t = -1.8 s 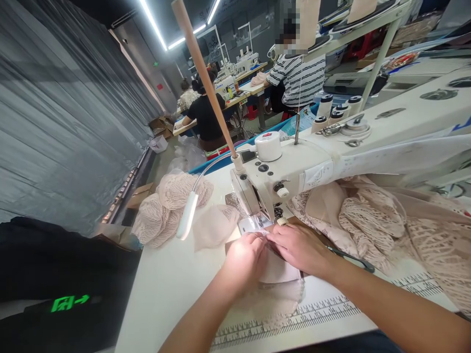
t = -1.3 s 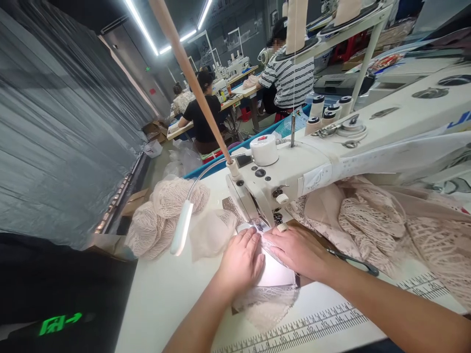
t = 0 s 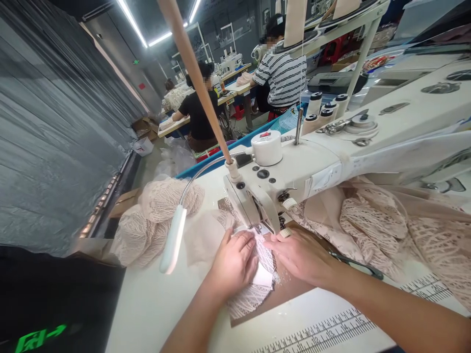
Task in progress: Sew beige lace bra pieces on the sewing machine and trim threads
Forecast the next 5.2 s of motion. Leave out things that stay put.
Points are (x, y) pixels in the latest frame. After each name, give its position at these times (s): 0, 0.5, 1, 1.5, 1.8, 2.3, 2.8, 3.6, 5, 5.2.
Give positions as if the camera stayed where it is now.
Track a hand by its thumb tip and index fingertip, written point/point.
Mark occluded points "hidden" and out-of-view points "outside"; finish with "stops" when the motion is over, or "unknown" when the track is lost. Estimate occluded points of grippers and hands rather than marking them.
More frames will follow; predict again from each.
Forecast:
beige lace bra cup piece: (252, 277) (251, 274) (251, 273) (249, 271) (249, 270) (246, 260) (239, 251) (241, 249) (234, 241) (235, 239)
right hand: (278, 247)/(266, 250) (277, 239)/(266, 242) (276, 243)/(264, 246) (279, 243)/(261, 237) (279, 244)/(263, 240) (278, 243)/(262, 240) (277, 249)/(264, 250) (280, 246)/(266, 243) (288, 264)/(276, 267) (288, 263)/(276, 265)

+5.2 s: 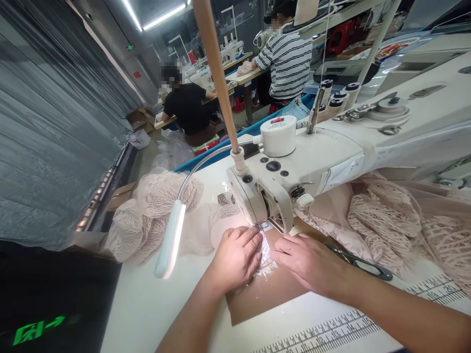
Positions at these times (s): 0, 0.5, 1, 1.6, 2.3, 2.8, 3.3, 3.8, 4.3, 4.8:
beige lace bra cup piece: (235, 235) (228, 226) (227, 224) (259, 261) (263, 262) (263, 262) (245, 247) (242, 240) (229, 229) (218, 228)
left hand: (261, 253)/(265, 237) (257, 246)/(264, 239) (252, 244)/(259, 232) (262, 265)/(259, 246) (268, 265)/(267, 239) (266, 263)/(266, 237) (262, 263)/(270, 251) (254, 252)/(264, 237) (244, 235)/(252, 226) (250, 241)/(246, 225)
right hand: (292, 261)/(279, 263) (288, 243)/(272, 244) (283, 240)/(265, 235) (281, 236)/(269, 237) (280, 250)/(277, 256) (283, 250)/(275, 255) (291, 259)/(283, 265) (286, 255)/(272, 254) (279, 246)/(265, 244) (276, 243)/(261, 236)

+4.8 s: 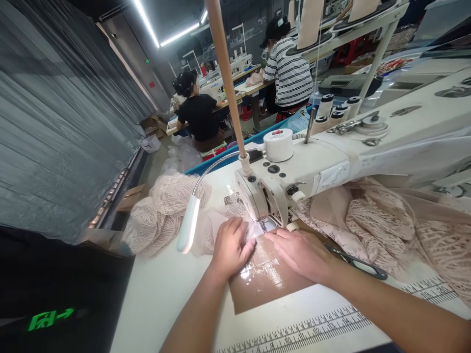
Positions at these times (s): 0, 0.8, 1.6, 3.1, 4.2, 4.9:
beige lace bra cup piece: (224, 226) (263, 272) (263, 284) (272, 313) (275, 288) (267, 278)
black thread snips: (359, 264) (326, 249) (336, 259) (270, 263) (279, 248) (277, 247)
left hand: (254, 239)/(251, 224) (282, 327)/(290, 312) (250, 254)/(246, 250) (261, 270)/(263, 274) (246, 246)/(246, 242) (266, 253)/(265, 236)
right hand: (279, 242)/(264, 235) (358, 261)/(326, 249) (347, 266)/(320, 251) (266, 266)/(261, 265) (275, 248)/(274, 250) (282, 248)/(266, 237)

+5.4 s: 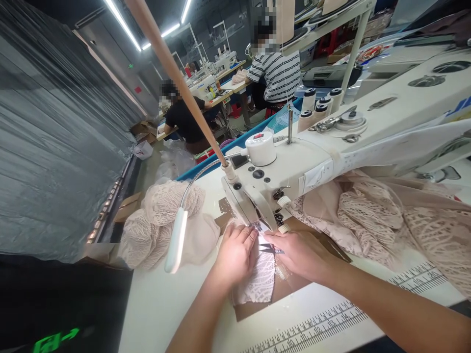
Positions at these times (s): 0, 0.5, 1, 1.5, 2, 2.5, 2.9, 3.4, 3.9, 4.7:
beige lace bra cup piece: (254, 270) (250, 264) (246, 262) (244, 255) (241, 247) (239, 244) (242, 248) (277, 305) (280, 332) (280, 331)
black thread snips: (272, 249) (272, 252) (272, 256) (275, 258) (272, 254) (273, 258) (270, 253) (274, 259) (276, 265) (268, 270)
left hand: (253, 249)/(260, 234) (248, 245)/(257, 232) (249, 246)/(259, 232) (256, 255)/(268, 244) (262, 258)/(265, 239) (261, 257)/(263, 238) (245, 244)/(247, 232) (285, 335)/(290, 328) (254, 278)/(256, 264) (263, 276)/(264, 280)

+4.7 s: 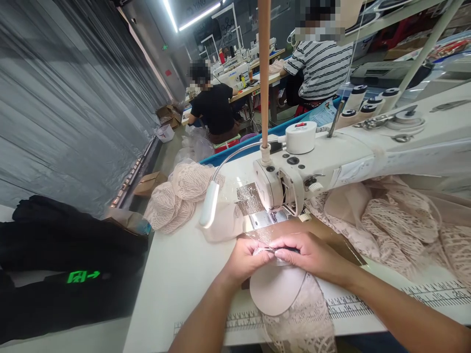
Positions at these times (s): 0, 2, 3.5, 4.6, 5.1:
beige lace bra cup piece: (287, 296) (326, 297) stops
beige lace bra cup piece: (224, 223) (258, 288) (252, 278) (258, 284) (260, 286)
black thread snips: (281, 250) hidden (260, 236) (270, 245) (271, 244)
left hand: (276, 254)/(274, 259) (266, 251)/(269, 251) (243, 250)/(241, 250) (265, 250)/(262, 252) (268, 253)/(258, 257)

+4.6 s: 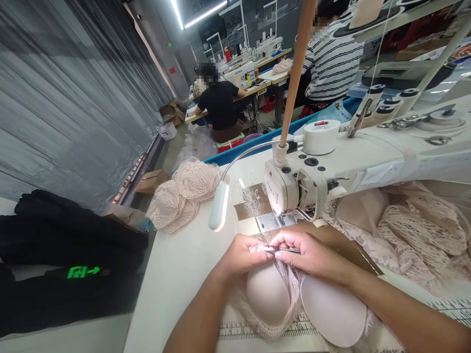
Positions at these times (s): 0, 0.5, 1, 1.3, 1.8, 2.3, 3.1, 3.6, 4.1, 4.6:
beige lace bra cup piece: (335, 311) (335, 311) (335, 311) (335, 311) (335, 311) (335, 311) (335, 311) (335, 311) (277, 304) (223, 298)
beige lace bra cup piece: (268, 292) (269, 295) (280, 290) (279, 259) (291, 255) (289, 244) (280, 232) (272, 222) (256, 238) (255, 189)
black thread snips: (280, 250) (281, 250) (289, 243) (303, 245) (295, 246) (294, 246) (295, 250) (290, 248) (275, 256) (253, 268)
left hand: (275, 256)/(271, 258) (278, 259)/(266, 262) (270, 258)/(266, 257) (253, 229)/(254, 224) (283, 254)/(286, 236) (284, 242)/(284, 225) (275, 244)/(287, 230) (269, 237)/(281, 224) (265, 241)/(270, 227) (204, 287)/(199, 288)
right hand: (274, 252)/(272, 252) (274, 251)/(275, 255) (278, 247)/(285, 247) (302, 245)/(311, 250) (305, 246)/(285, 236) (305, 246)/(285, 232) (311, 249)/(286, 237) (310, 248)/(283, 233) unknown

